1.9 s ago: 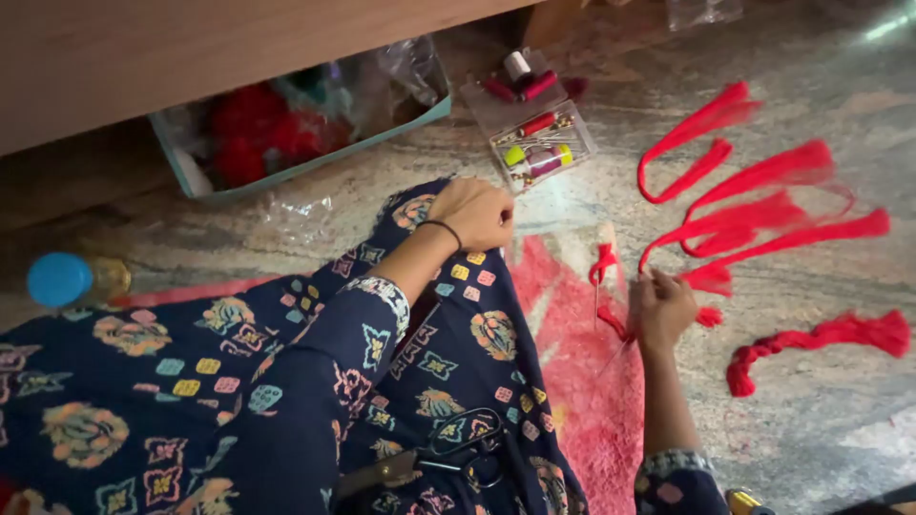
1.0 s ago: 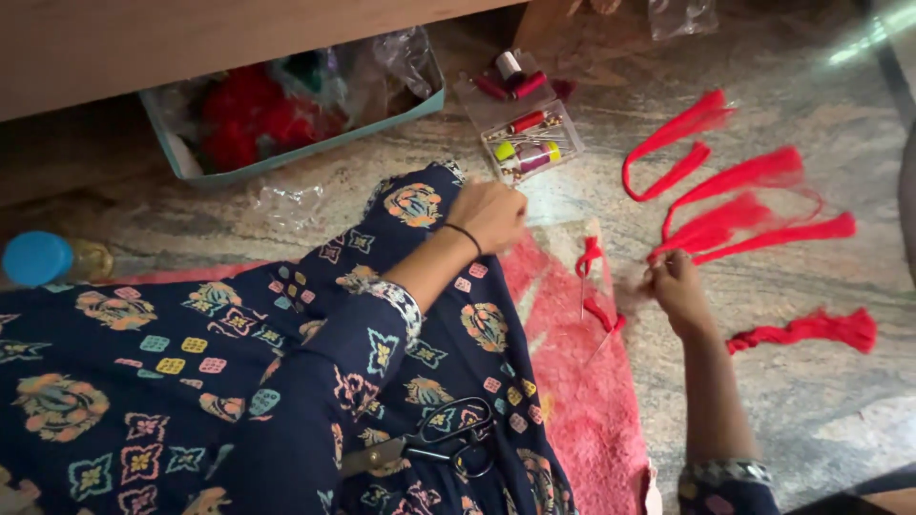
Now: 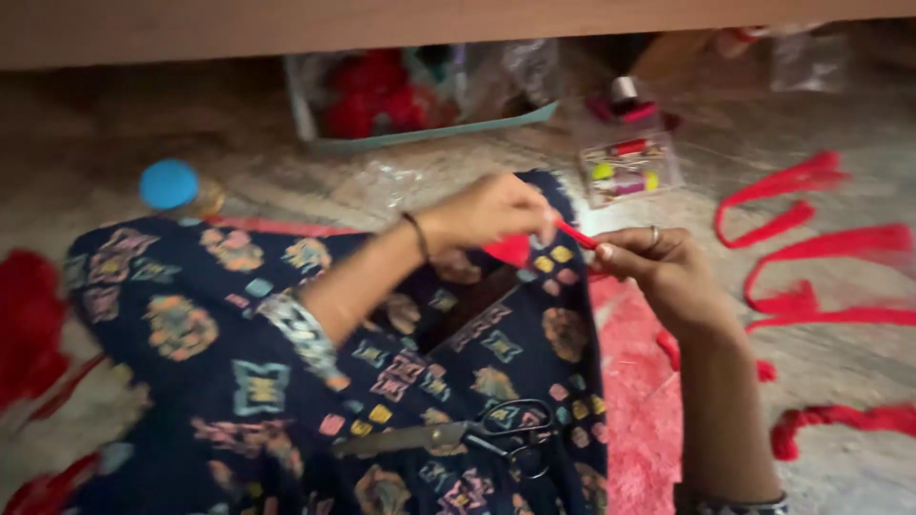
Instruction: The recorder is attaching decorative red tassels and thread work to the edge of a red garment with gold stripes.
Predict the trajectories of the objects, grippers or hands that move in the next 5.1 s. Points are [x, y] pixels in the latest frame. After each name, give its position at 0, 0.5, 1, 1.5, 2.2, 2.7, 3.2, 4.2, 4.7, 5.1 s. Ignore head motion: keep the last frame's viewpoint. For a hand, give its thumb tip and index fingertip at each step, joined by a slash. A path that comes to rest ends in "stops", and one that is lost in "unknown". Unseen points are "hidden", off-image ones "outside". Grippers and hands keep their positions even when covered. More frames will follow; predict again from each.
red silk thread bundle: [561, 229] [298, 268] [132, 308] [164, 307] [157, 313] [147, 345] [89, 354] [81, 342] [96, 330] [99, 329]
left hand: [551, 222]/[544, 241] [163, 280]/[181, 305] [337, 274]/[325, 262] [392, 307]/[376, 303] [380, 292]/[356, 266] [359, 311]/[352, 314] [297, 284]/[299, 279] [319, 238]/[330, 231] [331, 239]/[340, 239] [327, 231]/[334, 224]
right hand: [604, 254]/[593, 244] [512, 260]/[506, 263] [390, 286]/[383, 292] [413, 307]/[409, 314] [411, 276]/[407, 283] [398, 301]/[398, 301] [360, 285]/[371, 272] [368, 228]/[371, 226] [384, 225]/[391, 235] [371, 221]/[387, 231]

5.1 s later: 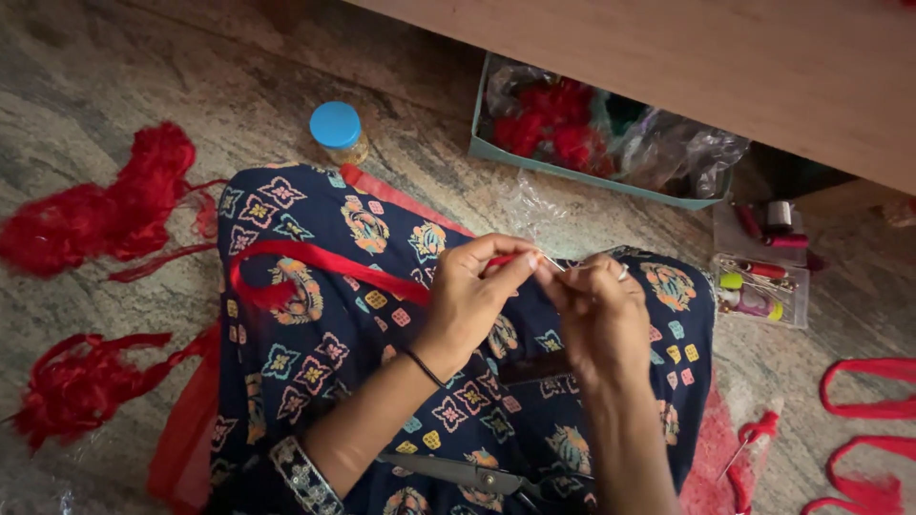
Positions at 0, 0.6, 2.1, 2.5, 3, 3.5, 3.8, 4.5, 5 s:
red silk thread bundle: [332, 262] [336, 258] [336, 262] [343, 262] [341, 264] [340, 265] [354, 263] [347, 264] [396, 238]
long sewing needle: [554, 263] [537, 255] [546, 301] [555, 300] [550, 302] [556, 240] [562, 240] [535, 249] [522, 228]
left hand: [533, 260]/[538, 254] [518, 242]/[529, 246] [550, 270]/[541, 243] [556, 238]/[560, 246] [564, 274]/[545, 243] [551, 217]/[541, 226] [508, 182]/[504, 178] [510, 240]/[516, 245] [448, 276]/[443, 276]
right hand: [575, 270]/[589, 288] [553, 274]/[565, 288] [563, 243]/[552, 255] [568, 259]/[566, 237] [565, 249]/[557, 246] [575, 244]/[561, 245] [572, 260]/[558, 265] [545, 265]/[553, 255] [528, 238]/[528, 248]

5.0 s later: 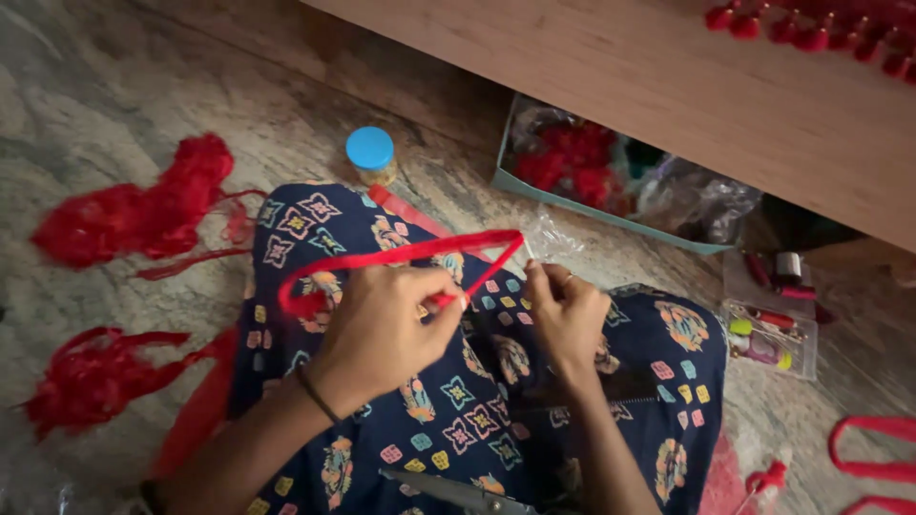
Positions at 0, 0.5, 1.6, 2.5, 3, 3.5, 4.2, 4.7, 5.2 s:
red silk thread bundle: [408, 253] [459, 255] hidden [793, 378] [648, 363] [647, 371] [657, 370] [651, 375] [643, 379]
dark brown comb: [601, 389] [601, 389] [601, 389] [811, 426] [684, 376] [730, 403] [659, 392] [825, 392] [724, 387]
long sewing needle: [528, 250] [574, 227] hidden hidden [592, 338] [593, 344] [581, 341] [583, 341] [583, 332]
left hand: [459, 292]/[453, 292] [377, 274]/[373, 263] [685, 160]/[696, 163] [738, 341]/[745, 359] [585, 351]/[603, 355] [583, 353]/[587, 356] [579, 348]/[578, 353] [583, 348]/[585, 337] [585, 339]/[590, 323]
right hand: [534, 261]/[533, 270] [575, 242]/[579, 237] [732, 176]/[752, 169] [752, 436]/[758, 419] [726, 404]/[725, 393] [746, 401]/[751, 392] [667, 434]/[666, 416] [800, 402]/[792, 398] [716, 414]/[725, 397]

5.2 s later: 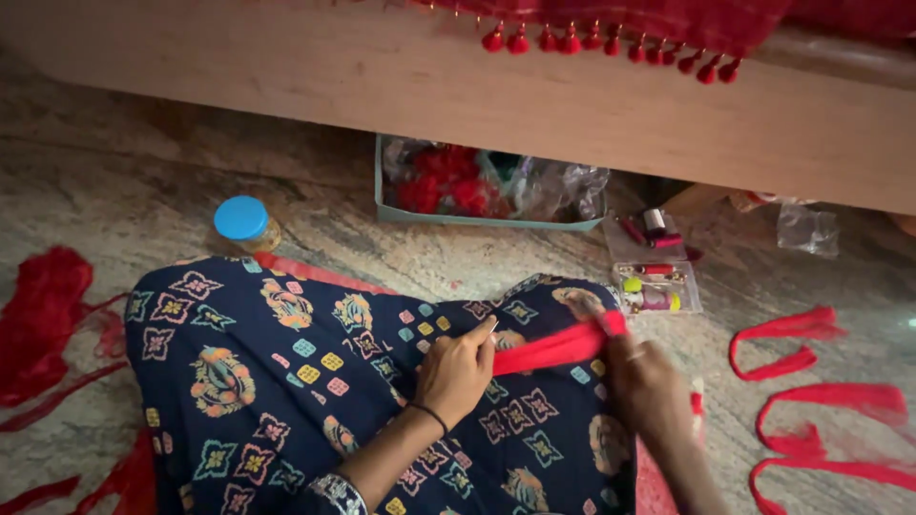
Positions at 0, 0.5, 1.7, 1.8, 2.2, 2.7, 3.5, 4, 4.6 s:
red silk thread bundle: [551, 349] [559, 330] [496, 297] [506, 289] [562, 285] [551, 294] [549, 261] [495, 355] [474, 296]
dark brown comb: [608, 332] [652, 325] [460, 500] [460, 500] [460, 500] [460, 500] [460, 500] hidden hidden
long sewing needle: [491, 326] hidden [535, 251] [594, 212] [616, 196] [609, 160] [596, 110] [567, 138] [534, 169]
red garment with gold stripes: [644, 20] [644, 20] [644, 20] [644, 20] [644, 20] [644, 20] [644, 20] [644, 20] outside
left hand: [493, 332]/[495, 317] [488, 330]/[491, 309] [503, 304]/[516, 291] [490, 326]/[496, 318] [500, 263]/[499, 249] [565, 232]/[564, 224] [571, 271]/[577, 208] [441, 270]/[444, 269] [453, 83]/[462, 84]
right hand: [617, 357]/[620, 340] [642, 359]/[648, 345] [548, 245]/[538, 243] [586, 217]/[577, 211] [609, 203]/[602, 188] [606, 164]/[599, 150] [588, 112]/[580, 106] [539, 293]/[509, 283] [528, 209]/[517, 191]

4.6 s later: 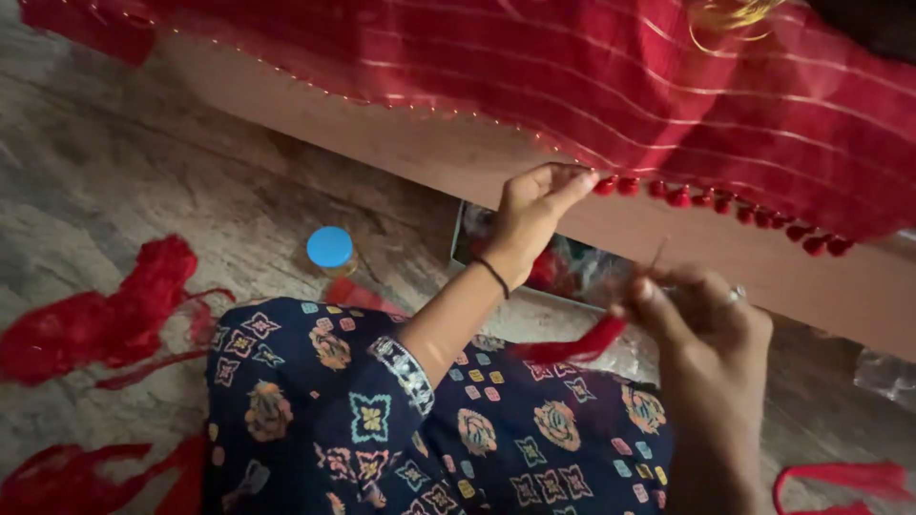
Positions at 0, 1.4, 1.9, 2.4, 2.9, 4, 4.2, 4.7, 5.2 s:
red silk thread bundle: [577, 348] [591, 288] [611, 302] [565, 310] [598, 313] [616, 310] [617, 313] [610, 295] [624, 305]
long sewing needle: [654, 260] [683, 201] [687, 216] [668, 218] [650, 228] [650, 226] [653, 221] stops
red garment with gold stripes: [587, 86] [619, 108] [629, 110] [627, 113] [623, 83] [622, 94] stops
left hand: [592, 179]/[596, 180] [608, 202]/[622, 212] [611, 215]/[604, 217] [616, 208]/[624, 213] [603, 188]/[605, 169] [596, 202]/[605, 201] [596, 197]/[605, 199] stops
right hand: [642, 290]/[635, 274] [632, 207]/[628, 208] [629, 222]/[629, 221] [650, 222]/[636, 206] [654, 242]/[632, 230] [638, 211]/[635, 214] stops

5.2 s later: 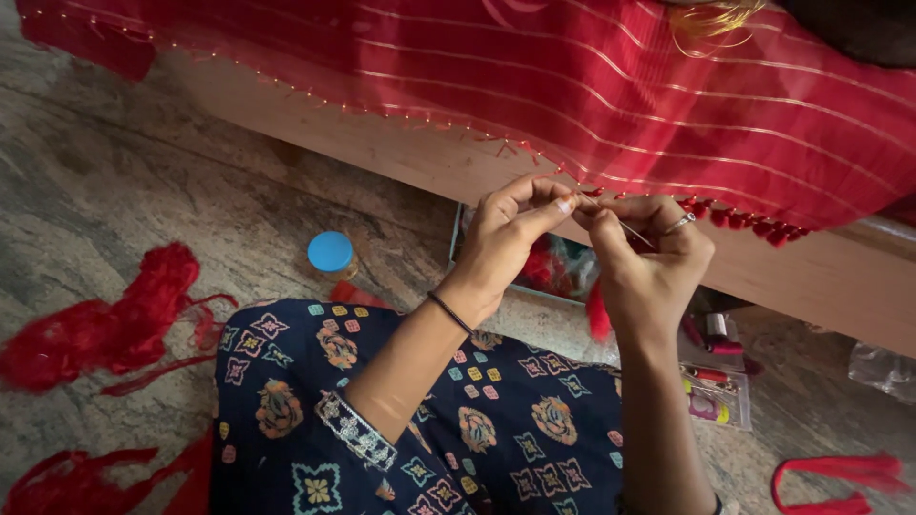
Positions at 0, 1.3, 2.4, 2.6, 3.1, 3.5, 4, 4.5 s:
red silk thread bundle: [597, 310] [577, 252] [555, 303] [563, 303] [533, 264] [509, 421] [535, 389] [538, 409]
long sewing needle: [618, 220] hidden hidden [617, 188] hidden hidden hidden hidden
red garment with gold stripes: [572, 97] [544, 106] [540, 87] [542, 92] [541, 119] [560, 127] stops
left hand: [566, 199]/[577, 203] [603, 247]/[616, 221] [592, 203]/[616, 210] [600, 210]/[617, 214] [538, 249]/[524, 234] [500, 384]/[486, 380] [531, 391]/[525, 380] [536, 409]/[527, 398]
right hand: [606, 207]/[603, 211] [656, 210]/[641, 214] [662, 164]/[673, 153] [663, 158]/[672, 143] [599, 214]/[598, 203] [532, 322]/[518, 315] [531, 411]/[528, 382] [539, 425]/[530, 417]

